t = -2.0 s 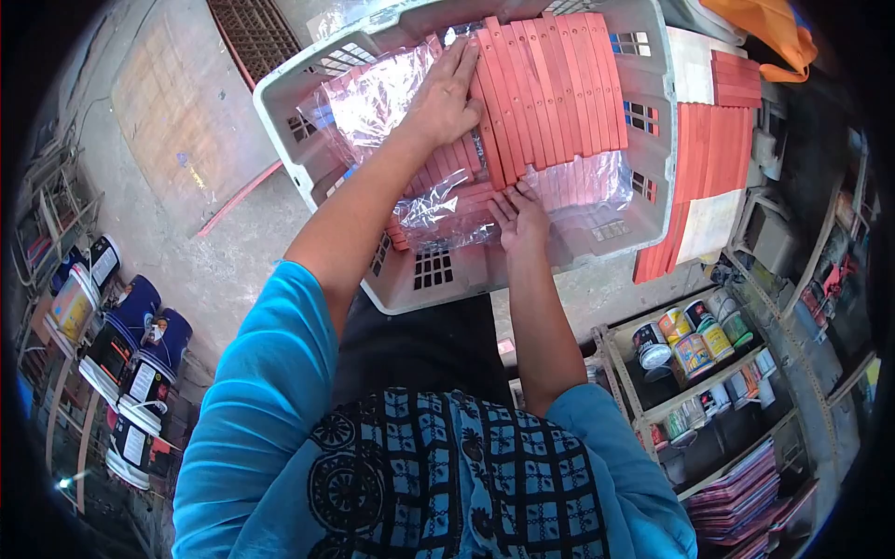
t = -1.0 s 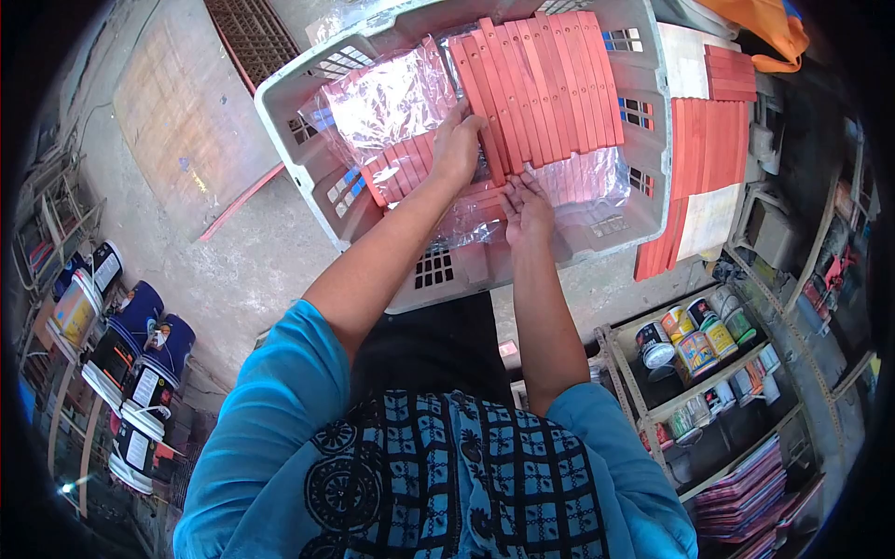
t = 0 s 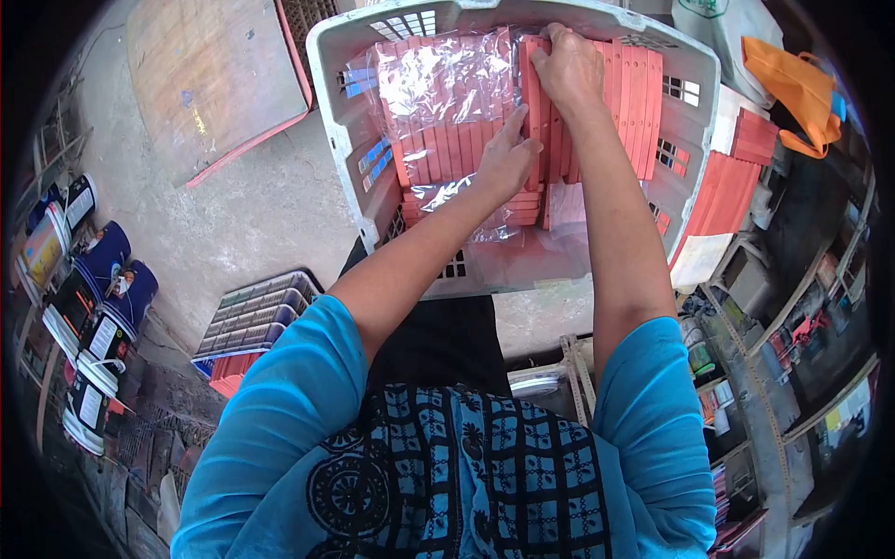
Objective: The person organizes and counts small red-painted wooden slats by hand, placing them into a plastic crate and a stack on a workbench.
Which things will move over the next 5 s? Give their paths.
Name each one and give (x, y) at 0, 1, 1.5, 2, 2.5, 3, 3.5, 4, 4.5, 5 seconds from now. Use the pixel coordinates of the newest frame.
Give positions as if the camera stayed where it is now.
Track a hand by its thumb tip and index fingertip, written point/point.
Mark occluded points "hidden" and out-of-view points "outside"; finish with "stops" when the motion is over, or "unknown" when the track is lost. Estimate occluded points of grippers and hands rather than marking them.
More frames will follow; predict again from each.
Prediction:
clear plastic sheet: (489, 221) (489, 221) (489, 221) (489, 221) (489, 221) (499, 219) (485, 214) (537, 215) (541, 231) (615, 386)
left hand: (537, 144)/(516, 108) (539, 136)/(521, 109) (535, 129)/(521, 114) (540, 97)/(529, 80) (503, 101)/(497, 71) (449, 154)/(467, 107) (440, 145)/(460, 93) (452, 208)/(450, 161) (448, 187)/(446, 145) (516, 364)/(561, 314)
right hand: (539, 48)/(549, 34) (549, 57)/(551, 44) (549, 198)/(550, 191) (552, 185)/(558, 172) (507, 228)/(525, 223) (536, 224)/(536, 218) (504, 227)/(504, 225) (569, 208)/(570, 206) (595, 226)/(592, 218) (537, 346)/(533, 349)

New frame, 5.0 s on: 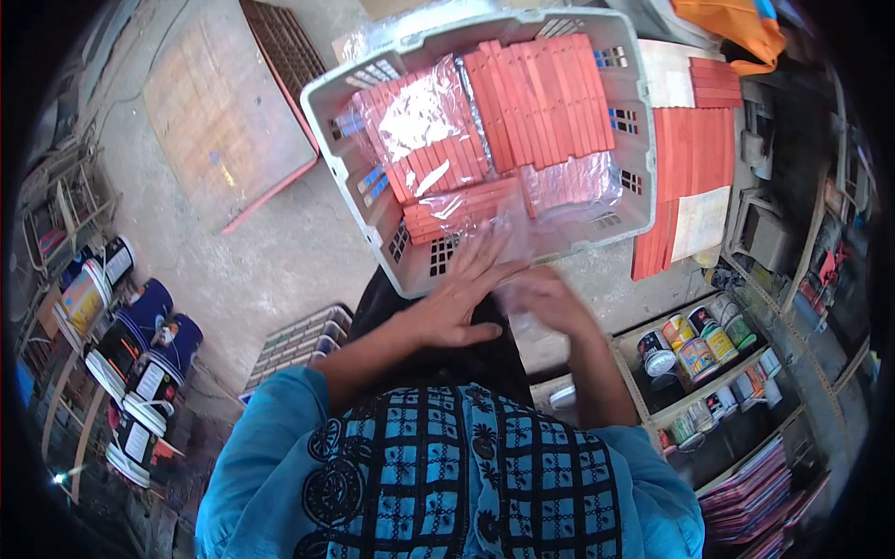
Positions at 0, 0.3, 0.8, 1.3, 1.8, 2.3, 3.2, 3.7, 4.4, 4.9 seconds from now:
clear plastic sheet: (512, 259) (415, 326) (337, 324) (346, 316) (411, 297) (422, 321) (435, 328) (452, 295) (429, 290) (430, 289)
clear plastic sheet: (459, 212) (459, 212) (459, 212) (486, 220) (496, 217) (472, 213) (468, 211) (470, 220) (461, 215) (461, 215)
small stack of red drilled slats: (489, 112) (489, 112) (489, 112) (489, 112) (489, 112) (489, 112) (489, 112) (489, 112) (484, 109) (479, 161)
left hand: (494, 313)/(516, 257) (397, 322)/(412, 309) (321, 345)/(329, 345) (374, 295)/(374, 287) (422, 272)/(414, 265) (421, 309)/(420, 296) (432, 331)/(429, 322) (439, 272)/(430, 263) (440, 256)/(439, 243) (444, 257)/(440, 244)
right hand: (510, 295)/(507, 298) (434, 312)/(423, 310) (485, 221)/(496, 211) (529, 213)/(518, 208) (546, 207)/(543, 193) (501, 205)/(533, 174) (526, 200)/(524, 193) (540, 179)/(553, 167) (463, 79)/(484, 62) (452, 130)/(473, 109)

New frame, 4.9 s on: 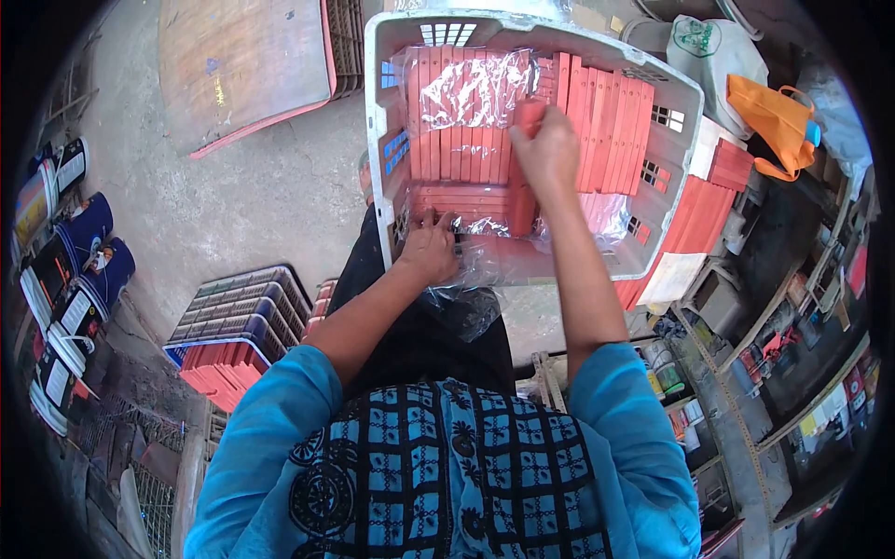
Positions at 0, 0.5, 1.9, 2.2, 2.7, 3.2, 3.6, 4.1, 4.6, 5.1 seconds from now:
clear plastic sheet: (466, 296) (464, 292) (463, 288) (461, 289) (453, 292) (454, 301) (442, 291) (467, 278) (519, 308) (485, 286)
small stack of red drilled slats: (524, 168) (513, 167) (513, 167) (512, 160) (536, 151) (541, 160) stops
left hand: (449, 253)/(444, 237) (445, 254)/(441, 237) (444, 254)/(441, 237) (444, 254)/(441, 236) (444, 253)/(440, 237) (447, 260)/(444, 248) (394, 237)/(407, 231) (430, 237)/(442, 237) (480, 257)/(496, 251) (442, 262)/(453, 267)
right hand: (516, 127)/(543, 115) (554, 89)/(582, 82) (555, 87)/(580, 80) (502, 165)/(530, 149) (527, 151)/(556, 135) (544, 184)/(559, 176) (494, 323)/(463, 266) (452, 311)/(471, 268) (474, 300)/(483, 271) outside

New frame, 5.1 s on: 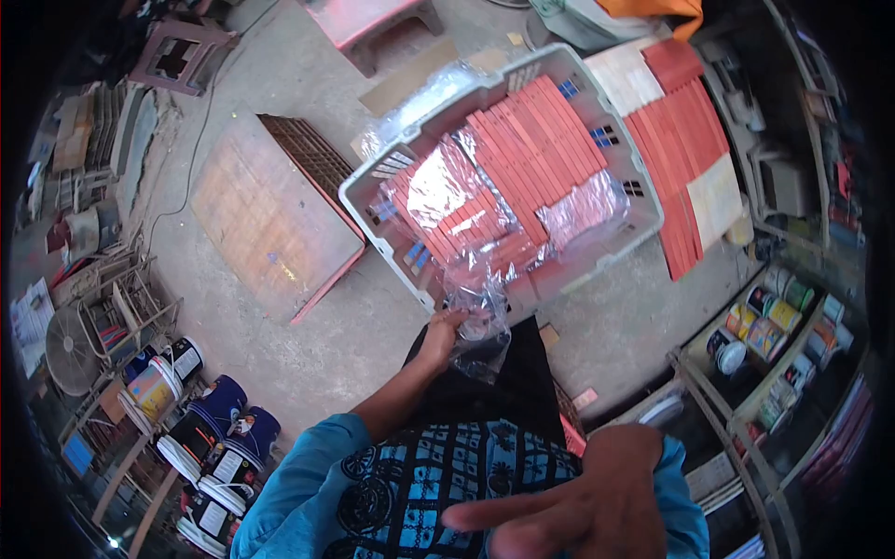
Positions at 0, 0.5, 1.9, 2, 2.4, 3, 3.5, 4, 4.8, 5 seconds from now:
clear plastic sheet: (477, 310) (466, 311) (666, 149) (702, 209) stops
bunch of red wooden slats: (680, 235) (680, 235) (680, 235) (680, 235) (671, 238) (672, 252) (696, 270) (473, 363) (412, 447) (448, 493)
left hand: (465, 312)/(478, 312) (448, 311)/(465, 311) (664, 272)/(659, 273) (659, 260)/(650, 261) (664, 246)/(654, 249) (668, 259)/(667, 259) (685, 273)/(687, 273) (451, 381)/(487, 343) (407, 422)/(437, 385) (410, 460)/(450, 416)
right hand: (644, 540)/(591, 483) (593, 207)/(578, 212) (704, 175)/(708, 178) (694, 210)/(708, 205) (681, 240)/(697, 225) (678, 260)/(677, 254) (700, 285)/(703, 270) (495, 372)/(535, 306) (426, 491)/(428, 446) outside/(430, 497)

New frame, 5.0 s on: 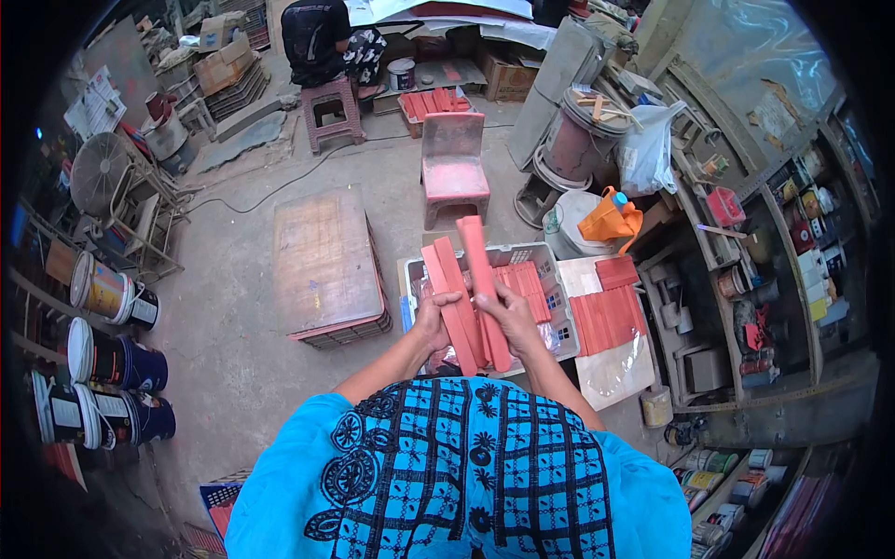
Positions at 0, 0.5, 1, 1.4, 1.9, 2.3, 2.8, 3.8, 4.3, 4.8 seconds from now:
bunch of red wooden slats: (473, 296) (449, 318) (478, 294) (470, 301) stops
single red wooden slat: hidden hidden (405, 303) (390, 300) (402, 299) (416, 297) (455, 299) (458, 308) stops
left hand: (456, 292)/(474, 290) (441, 316)/(459, 314) (413, 286)/(426, 288) (399, 287)/(409, 294) (410, 288)/(421, 293) (425, 287)/(434, 291) (450, 292)/(447, 298) (449, 285)/(447, 292) (476, 335)/(467, 330) (489, 354)/(484, 341)
right hand: (480, 296)/(476, 277) (458, 325)/(457, 304) (467, 311)/(496, 295) (463, 307)/(483, 294) (473, 302)/(493, 297) (480, 316)/(485, 322) (456, 315)/(463, 310) (521, 333)/(533, 332) (580, 393)/(591, 388) (578, 408)/(587, 403)

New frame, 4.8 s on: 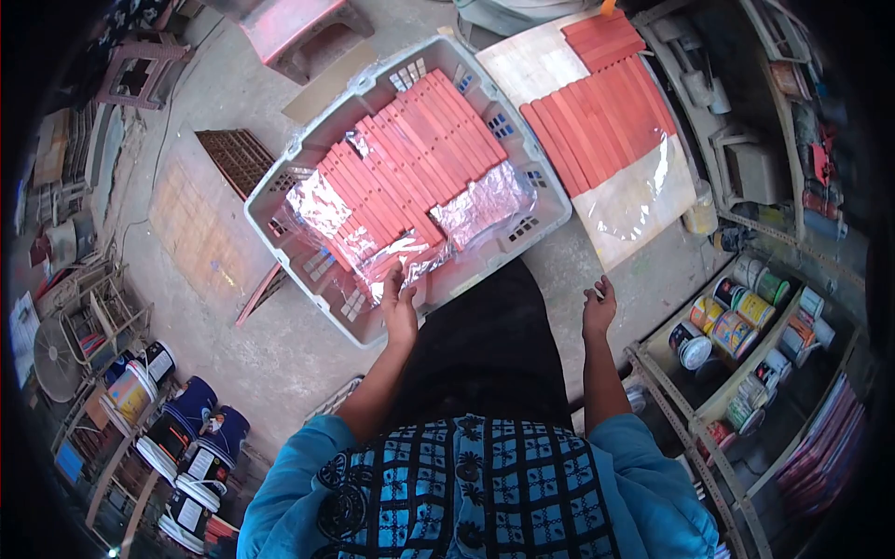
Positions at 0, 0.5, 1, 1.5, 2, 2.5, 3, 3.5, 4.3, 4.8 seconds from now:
bunch of red wooden slats: (603, 39) (603, 39) (597, 44) (593, 48) (594, 47) (604, 39) (660, 92) (561, 250) (260, 424) (325, 423)
left hand: (409, 290)/(397, 263) (565, 140)/(564, 107) (610, 102)/(610, 78) (610, 101)/(606, 76) (609, 99)/(605, 75) (606, 94)/(602, 73) (581, 64)/(566, 45) (519, 210)/(584, 216) (223, 477)/(212, 411) (266, 513)/(266, 483)
right hand: (587, 293)/(602, 278) (655, 105)/(662, 98) (635, 26)/(644, 32) (621, 11)/(627, 18) (623, 14)/(628, 25) (638, 7)/(640, 17) (688, 37)/(680, 47) (575, 96)/(567, 110) (265, 527)/(205, 497) (333, 514)/(284, 462)

